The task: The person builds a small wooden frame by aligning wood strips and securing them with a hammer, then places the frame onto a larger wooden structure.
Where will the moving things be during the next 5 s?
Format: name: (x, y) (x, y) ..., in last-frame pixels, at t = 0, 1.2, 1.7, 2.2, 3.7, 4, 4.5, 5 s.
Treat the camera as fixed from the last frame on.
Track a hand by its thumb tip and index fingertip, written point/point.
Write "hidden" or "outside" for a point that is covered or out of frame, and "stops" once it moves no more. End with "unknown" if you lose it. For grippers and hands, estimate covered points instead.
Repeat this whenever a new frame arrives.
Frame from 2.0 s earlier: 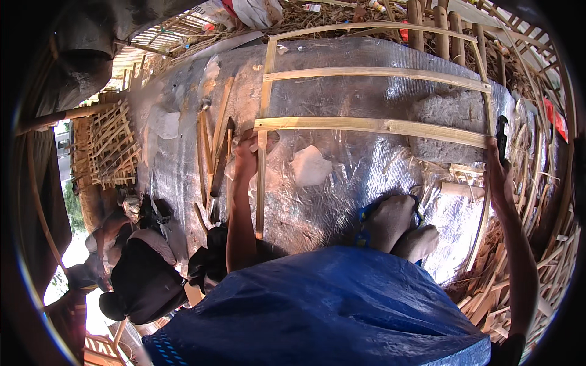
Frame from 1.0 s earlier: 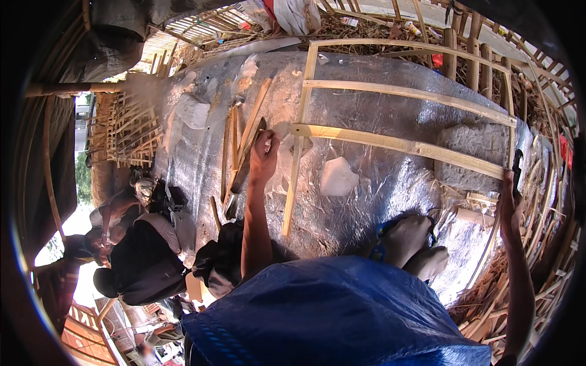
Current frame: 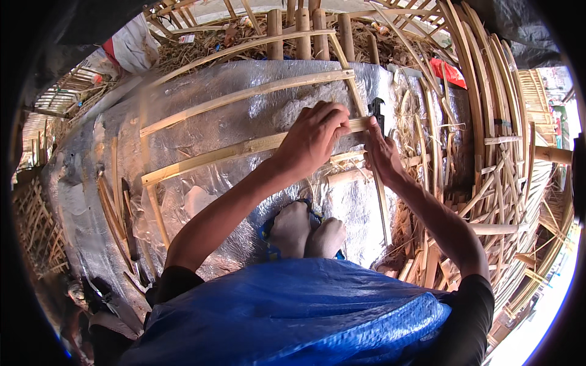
ladder-like bamboo frame: (256, 145) (249, 136) (255, 134) (251, 134) stops
black claw hammer: (378, 119) (388, 127) (386, 127) (384, 126) (398, 129) (419, 130) (404, 141) (388, 149)
left hand: (342, 133)/(341, 127) (351, 135)/(347, 131) (357, 123)/(354, 118) (369, 122)/(365, 120) (364, 127)/(365, 124) stops
right hand: (373, 122)/(368, 145) (374, 126)/(365, 146) (378, 125)/(368, 139) (375, 125)/(361, 139) (388, 124)/(384, 143) (405, 140)/(414, 158) (412, 146)/(400, 176) (399, 153)/(396, 182)

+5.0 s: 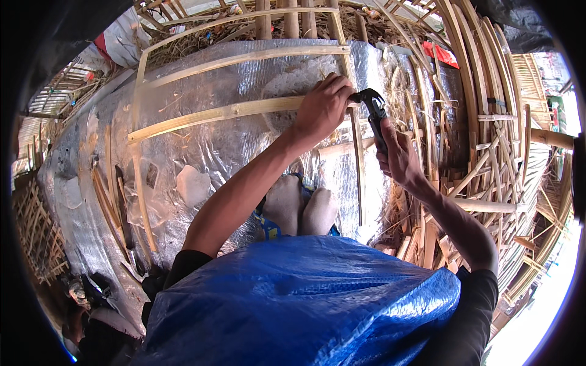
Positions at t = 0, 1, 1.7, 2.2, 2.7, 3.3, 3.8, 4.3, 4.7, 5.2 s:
black claw hammer: (377, 119) (387, 111) (412, 112) (389, 114) (419, 116) (378, 112) (383, 111) (381, 111) (396, 109) (381, 116)
left hand: (353, 98)/(351, 97) (351, 97)/(349, 92) (350, 99)/(333, 96) (343, 102)/(336, 88) (338, 98)/(315, 56) (343, 99)/(314, 54) (338, 99)/(306, 54) (338, 97)/(308, 57) (273, 89)/(243, 59) (152, 129)/(151, 150)
right hand: (389, 121)/(388, 152) (399, 115)/(395, 147) (411, 121)/(399, 150) (403, 119)/(395, 150) (418, 130)/(398, 145) (394, 122)/(394, 149) (400, 114)/(394, 147) (403, 114)/(398, 144) (378, 133)/(400, 150) (358, 143)/(371, 155)

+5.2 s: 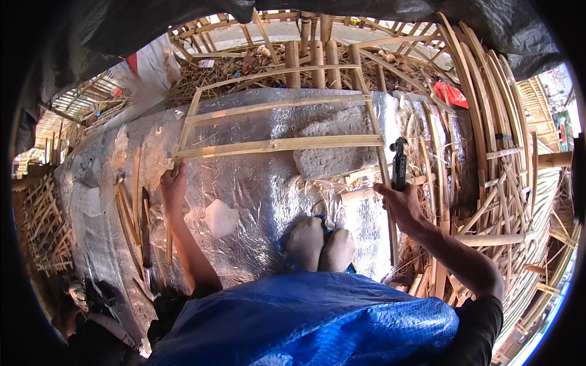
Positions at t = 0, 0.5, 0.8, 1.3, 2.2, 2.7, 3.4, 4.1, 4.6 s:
ladder-like bamboo frame: (277, 145) (295, 112) (357, 121) (359, 116) (348, 121) (353, 122) (355, 120) (355, 118) (343, 107)
black claw hammer: (399, 165) (428, 145) (470, 169) (389, 251) (392, 235) stops
flat bamboo strip: hidden hidden hidden hidden hidden (475, 175) (408, 147) (352, 170) (367, 202)
left hand: (185, 158)/(181, 178) (180, 146)/(183, 158) (262, 129)/(259, 136) (267, 139)/(261, 145) (250, 151)/(244, 153) (257, 152)/(248, 149) (245, 144)/(261, 155) (259, 146)/(262, 152) (244, 139)/(247, 135)
right hand: (378, 189)/(389, 200) (406, 161)/(414, 172) (455, 173)/(459, 184) (395, 263)/(406, 249) (437, 191)/(443, 189) (476, 163)/(471, 167) (453, 150)/(452, 145) (389, 169)/(389, 162) (407, 204)/(411, 201)

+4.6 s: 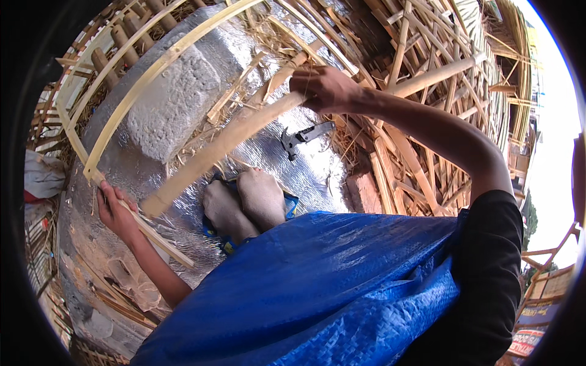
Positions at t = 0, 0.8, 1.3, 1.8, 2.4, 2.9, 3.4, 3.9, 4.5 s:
ladder-like bamboo frame: (160, 62) (143, 69) (124, 60) (119, 59) (131, 60) (136, 72) (115, 23) outside (159, 23)
flat bamboo strip: hidden (319, 11) outside outside (220, 43) (201, 110) outside outside (266, 124)
left hand: (102, 182)/(106, 173) (81, 197)/(89, 195) (71, 189)/(77, 185) (66, 174)/(72, 170) (70, 171)/(87, 162) (83, 169)/(97, 162) (50, 182)/(63, 171) (66, 90)/(83, 88) (71, 131)/(75, 126)
right hand: (294, 94)/(296, 88) (313, 25)/(312, 31) (298, 26)/(309, 42) (308, 23)/(313, 40) (262, 31)/(251, 21) (219, 87)/(209, 75) outside (352, 0)/(355, 14) (309, 102)/(315, 106)

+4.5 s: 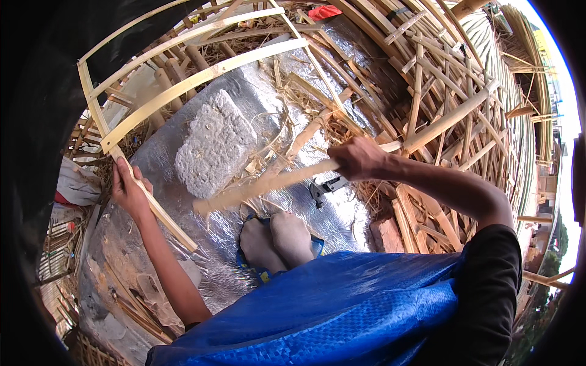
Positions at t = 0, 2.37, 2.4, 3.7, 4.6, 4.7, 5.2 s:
ladder-like bamboo frame: (201, 77) hidden hidden outside outside outside (265, 18)
flat bamboo strip: (298, 175) (346, 230) (346, 230) hidden hidden hidden hidden
wide bamboo strip with a knot: hidden (419, 234) (422, 236) (325, 141) (412, 14) (471, 44) (478, 53)
right hand: (335, 156)/(341, 159) (424, 256)/(432, 250) (428, 257)/(433, 252) (419, 90)/(422, 108) (460, 89)/(411, 128) (486, 96)/(438, 128) (487, 101)/(445, 132)

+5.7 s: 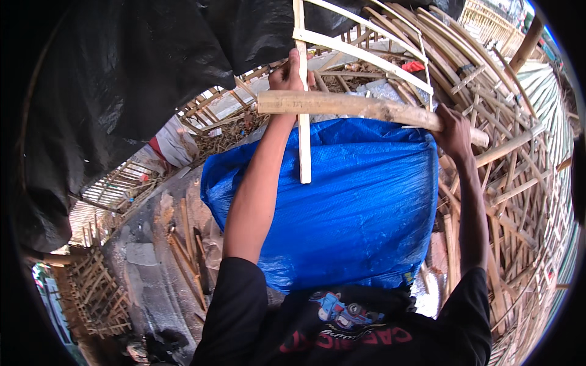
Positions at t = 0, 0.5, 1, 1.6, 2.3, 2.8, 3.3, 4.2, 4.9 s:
ladder-like bamboo frame: (371, 59) (375, 57) (372, 59) (366, 61) (355, 64) (356, 50) (377, 27) outside outside
wide bamboo strip with a knot: (380, 109) (372, 110) (362, 103) (356, 122) (340, 130) (336, 120) (369, 98) (351, 47) (362, 52)
left hand: (295, 50)/(312, 59) (283, 48)/(301, 57) (269, 54)/(286, 57) (272, 57)/(290, 60) (274, 58)/(292, 63) (256, 48)/(285, 51) (286, 102)/(284, 73) (220, 57)/(231, 57) (228, 59)/(249, 68)
right hand: (428, 126)/(438, 116) (405, 128)/(419, 112) (392, 113)/(404, 108) (407, 109)/(420, 102) (422, 114)/(420, 126) (431, 103)/(424, 113) (461, 88)/(455, 96) (478, 77)/(474, 79) (486, 78)/(481, 77)

